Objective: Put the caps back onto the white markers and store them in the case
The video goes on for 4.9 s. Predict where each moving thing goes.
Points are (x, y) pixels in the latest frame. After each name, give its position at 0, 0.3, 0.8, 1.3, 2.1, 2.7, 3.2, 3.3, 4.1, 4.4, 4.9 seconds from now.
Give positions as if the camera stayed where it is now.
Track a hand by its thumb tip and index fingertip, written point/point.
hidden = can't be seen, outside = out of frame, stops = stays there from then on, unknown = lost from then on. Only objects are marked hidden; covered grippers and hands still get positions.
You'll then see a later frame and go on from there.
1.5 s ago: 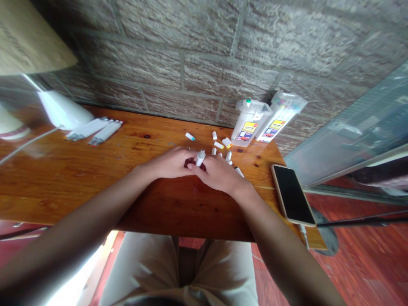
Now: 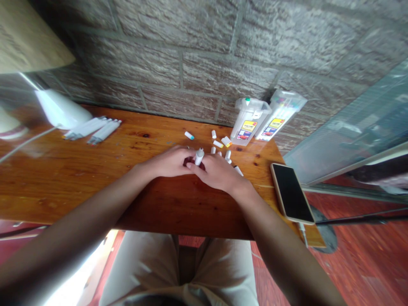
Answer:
uncapped white marker: (199, 157) (199, 158) (198, 158) (199, 158) (198, 158) (199, 159) (212, 140) (210, 141) (209, 140) (193, 148) (195, 154)
left hand: (196, 167)/(191, 167) (196, 167)/(191, 167) (195, 167)/(191, 168) (195, 167)/(191, 168) (195, 167)/(191, 168) (197, 167)/(194, 167) (203, 175)/(191, 167) (203, 177)/(192, 167) (195, 151)/(196, 152) (195, 151)/(185, 158) (198, 155)/(183, 162)
right hand: (190, 164)/(192, 164) (190, 164)/(192, 165) (190, 165)/(191, 164) (190, 165)/(191, 164) (190, 164)/(192, 164) (190, 163)/(192, 168) (189, 146)/(192, 164) (190, 143)/(194, 163) (193, 148)/(196, 162) (188, 160)/(192, 171) (186, 167)/(185, 169)

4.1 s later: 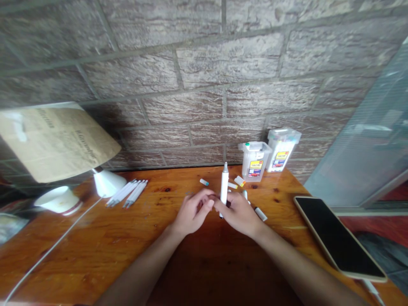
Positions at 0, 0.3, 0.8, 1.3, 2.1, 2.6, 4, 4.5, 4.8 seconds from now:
uncapped white marker: (224, 190) (211, 199) (214, 205) (215, 202) stops
left hand: (214, 203)/(214, 203) (214, 203)/(206, 211) (217, 206)/(204, 215) (218, 205)/(206, 215) (219, 206)/(208, 214) (220, 206)/(208, 213) (222, 209)/(208, 214) stops
right hand: (212, 200)/(217, 213) (208, 212)/(214, 223) (208, 219)/(207, 221) (208, 222)/(209, 218) (210, 220)/(211, 219) (212, 213)/(211, 214) stops

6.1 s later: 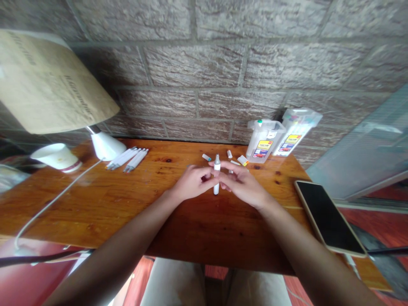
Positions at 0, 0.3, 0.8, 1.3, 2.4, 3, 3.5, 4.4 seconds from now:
uncapped white marker: (217, 174) (220, 174) (221, 176) (220, 176) (227, 168) (230, 164) stops
left hand: (219, 179)/(210, 184) (220, 182)/(210, 186) (222, 183)/(211, 189) (222, 183)/(210, 194) (220, 183)/(213, 186) (218, 179)/(214, 180) (217, 180)/(212, 182) (218, 181)/(212, 183)
right hand: (214, 174)/(209, 169) (216, 174)/(224, 180) (214, 173)/(225, 183) (214, 174)/(226, 182) (218, 173)/(221, 178) stops

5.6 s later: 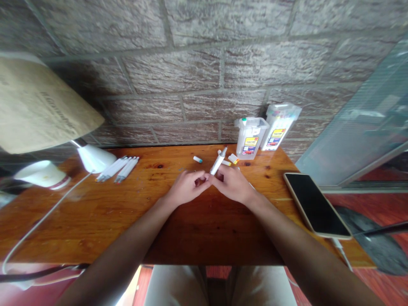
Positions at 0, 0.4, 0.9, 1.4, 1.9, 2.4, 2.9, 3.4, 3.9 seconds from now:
uncapped white marker: (217, 163) (217, 163) (217, 164) (216, 165) (216, 165) (217, 161) (218, 164) (206, 174) (203, 166)
left hand: (209, 182)/(202, 186) (211, 182)/(202, 187) (210, 183)/(204, 187) (210, 183)/(204, 187) (210, 183)/(205, 187) (210, 181)/(206, 185) (213, 180)/(206, 179) (208, 174)/(206, 178) (204, 168)/(202, 173)
right hand: (208, 175)/(217, 181) (208, 176)/(215, 181) (208, 177)/(215, 182) (207, 177)/(214, 182) (207, 177)/(214, 182) (207, 173)/(214, 180) (208, 172)/(208, 176) (204, 185)/(204, 188) (202, 174)/(199, 178)

